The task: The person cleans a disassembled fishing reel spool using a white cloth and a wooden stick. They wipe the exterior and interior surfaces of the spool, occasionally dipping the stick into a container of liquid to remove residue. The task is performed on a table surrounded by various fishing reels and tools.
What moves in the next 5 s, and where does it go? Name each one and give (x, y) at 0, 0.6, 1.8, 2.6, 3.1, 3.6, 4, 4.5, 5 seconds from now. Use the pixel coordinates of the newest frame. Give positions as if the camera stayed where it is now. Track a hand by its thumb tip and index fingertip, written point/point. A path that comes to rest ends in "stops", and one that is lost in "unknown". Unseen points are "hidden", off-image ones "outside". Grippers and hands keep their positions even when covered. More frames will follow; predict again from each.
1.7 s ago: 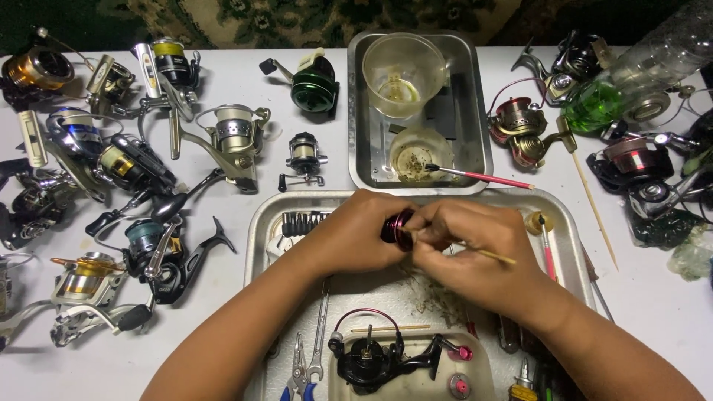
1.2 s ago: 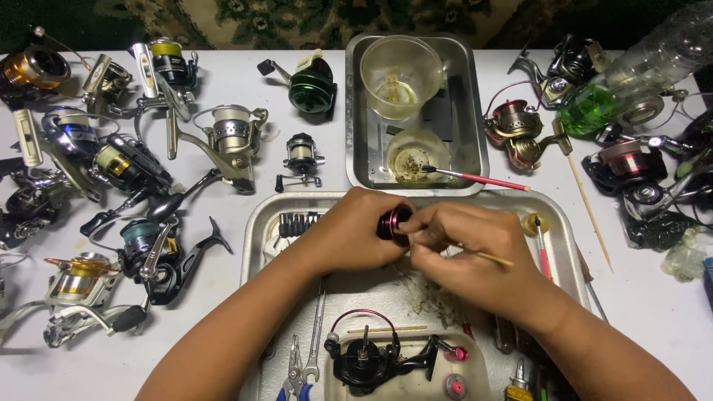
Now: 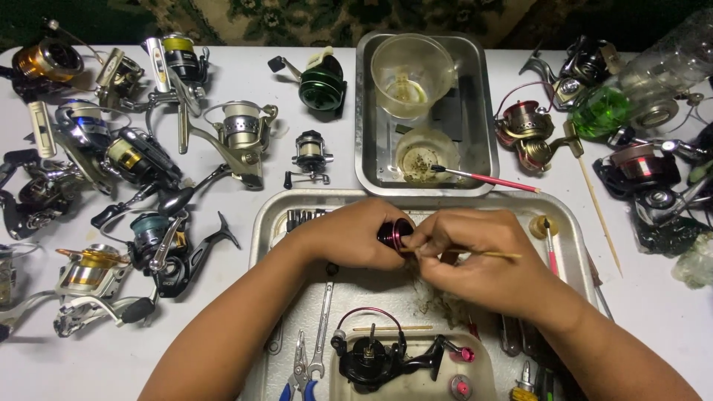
black and magenta reel spool: (394, 234) (392, 228) (399, 228) (403, 225) (405, 229) (405, 232) (408, 225) (408, 224) (388, 168)
thin wooden stick: (462, 252) (462, 243) (469, 238) (472, 251) (479, 254) (481, 249) (471, 259) (474, 252) (503, 88)
left hand: (397, 262)/(388, 253) (393, 257)/(385, 250) (402, 241)/(405, 235) (396, 233)/(419, 212) (402, 236)/(422, 211) (394, 229)/(418, 209) (398, 219)/(426, 205) (411, 216)/(424, 202) (402, 193)/(393, 155)
right hand: (423, 255)/(418, 257) (421, 243)/(424, 250) (423, 238)/(435, 248) (423, 239)/(443, 252) (424, 232)/(447, 252) (435, 229)/(452, 244) (427, 231)/(441, 249) (440, 224)/(446, 242) (469, 91)/(474, 85)

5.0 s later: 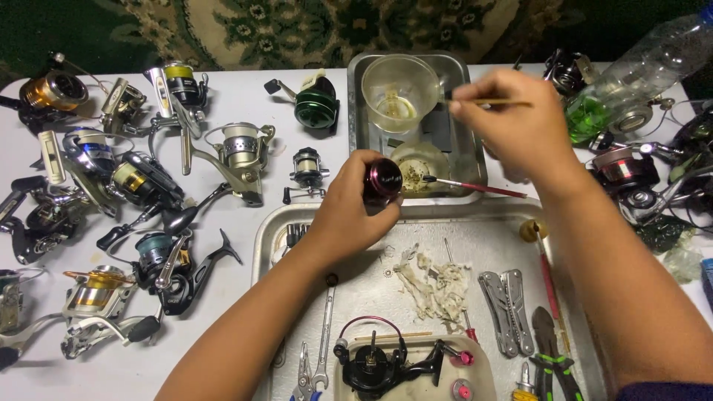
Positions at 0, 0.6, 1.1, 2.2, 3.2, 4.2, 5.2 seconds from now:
black and magenta reel spool: (382, 180) (375, 174) (388, 198) (396, 223) stops
thin wooden stick: (485, 102) (471, 113) (458, 124) (457, 221) (447, 239) stops
left hand: (396, 203)/(386, 168) (384, 189)/(383, 159) (409, 214)/(407, 184) (408, 227)/(415, 203) (397, 228)/(418, 205) (401, 238)/(409, 231) (390, 240)/(408, 223)
right hand: (454, 106)/(458, 100) (417, 98)/(403, 103) (428, 133)/(423, 134) (426, 217)/(428, 218) (413, 224)/(413, 227) (416, 228)/(414, 228) (412, 230)/(410, 231)

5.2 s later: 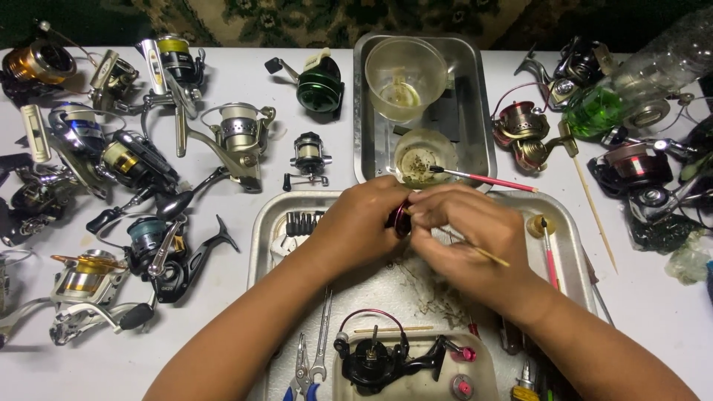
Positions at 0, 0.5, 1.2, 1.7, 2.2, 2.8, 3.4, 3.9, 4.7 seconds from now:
black and magenta reel spool: (399, 218) (396, 215) (402, 220) (402, 223) (400, 223) (400, 223) (399, 224) (398, 224) (424, 219)
thin wooden stick: (459, 238) (451, 247) (469, 237) (465, 246) (466, 244) (469, 245) (466, 245) (467, 244) (510, 195)
left hand: (394, 231)/(413, 214) (399, 228)/(415, 209) (387, 227)/(407, 212) (388, 226)/(404, 213) (398, 222)/(410, 209) (401, 220)/(406, 212) (407, 224)/(407, 212) (402, 224)/(409, 214) (433, 234)/(450, 200)
right hand: (420, 223)/(418, 225) (407, 232)/(421, 246) (426, 222)/(426, 226) (426, 218)/(429, 231) (424, 226)/(425, 232) (426, 224)/(428, 230) (427, 228)/(427, 232) (426, 225)/(424, 225) (452, 212)/(456, 202)

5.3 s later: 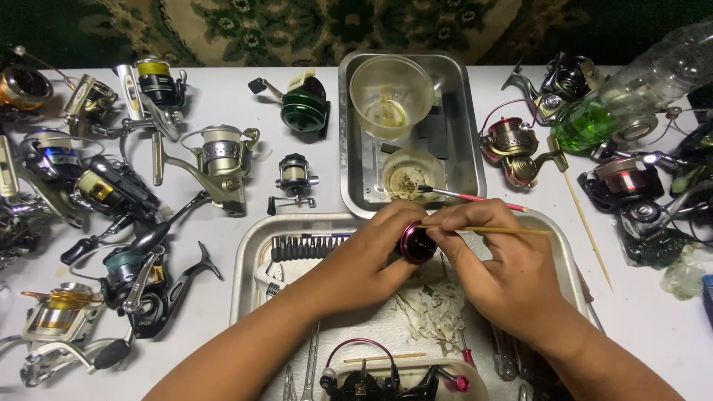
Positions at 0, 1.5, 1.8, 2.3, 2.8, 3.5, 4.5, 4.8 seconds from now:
black and magenta reel spool: (416, 244) (379, 194) (390, 209) (392, 214) (392, 216) (390, 220) (385, 224) (386, 226)
thin wooden stick: (483, 229) (464, 100) (458, 184) (455, 210) (453, 210) (450, 215) (434, 224) (434, 230)
left hand: (422, 257)/(434, 230) (386, 208)/(396, 172) (398, 219)/(402, 180) (396, 223)/(407, 185) (395, 230)/(405, 189) (392, 236)/(405, 199) (389, 238)/(401, 213) (387, 241)/(402, 214)
right hand: (438, 235)/(435, 225) (442, 109)/(451, 107) (434, 191)/(445, 184) (412, 215)/(437, 205) (411, 213)/(429, 198) (410, 217)/(424, 205) (413, 231)/(416, 227) (405, 234)/(416, 230)

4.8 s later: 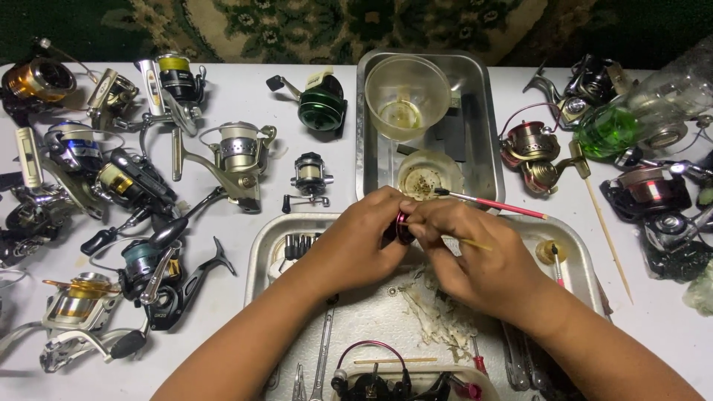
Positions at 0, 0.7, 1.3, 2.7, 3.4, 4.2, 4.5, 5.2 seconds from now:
black and magenta reel spool: (401, 228) (400, 232) (401, 246) (401, 254) (406, 246) (405, 238) stops
thin wooden stick: (451, 235) (455, 231) (455, 238) (462, 244) (469, 228) (475, 248) (475, 241) (463, 259)
left hand: (402, 244)/(418, 217) (412, 246)/(422, 230) (413, 262)/(425, 250) (406, 278)/(399, 275) (414, 262)/(405, 245) (400, 249)/(413, 221) (418, 250)/(421, 216) (397, 254)/(406, 230)
right hand: (421, 238)/(433, 235) (431, 233)/(434, 227) (427, 253)/(433, 239) (426, 264)/(434, 255) (428, 237)/(442, 224) (423, 243)/(439, 247) (426, 232)/(450, 238) (417, 257)/(436, 266)

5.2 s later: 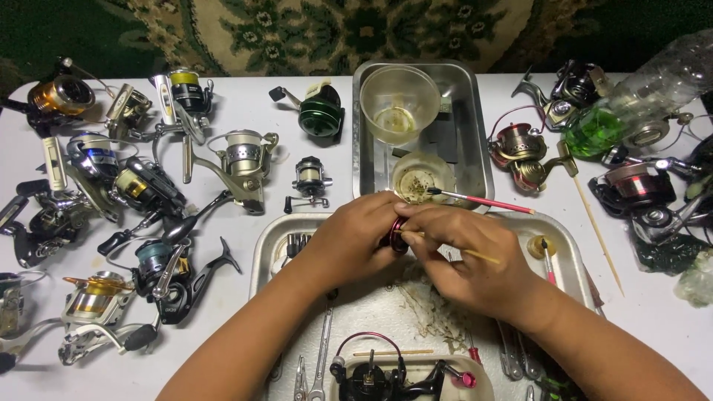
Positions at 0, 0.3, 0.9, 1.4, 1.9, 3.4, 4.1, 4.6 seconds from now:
black and magenta reel spool: (397, 234) (396, 232) (409, 221) (407, 224) (404, 227) (404, 233) (406, 234) (401, 239)
thin wooden stick: (449, 246) (445, 248) (481, 214) (473, 225) (460, 240) (453, 236) (453, 228) (452, 245)
left hand: (392, 249)/(400, 225) (395, 245)/(404, 223) (412, 239)/(420, 192) (412, 235)/(418, 198) (398, 234)/(417, 203) (405, 242)/(420, 215) (404, 242)/(417, 223) (410, 248)/(416, 234)
right hand: (407, 246)/(424, 254) (407, 252)/(421, 256) (432, 214)/(463, 213) (424, 221)/(451, 222) (412, 233)/(438, 235) (414, 237)/(428, 232) (418, 231)/(428, 224) (418, 244)/(423, 237)

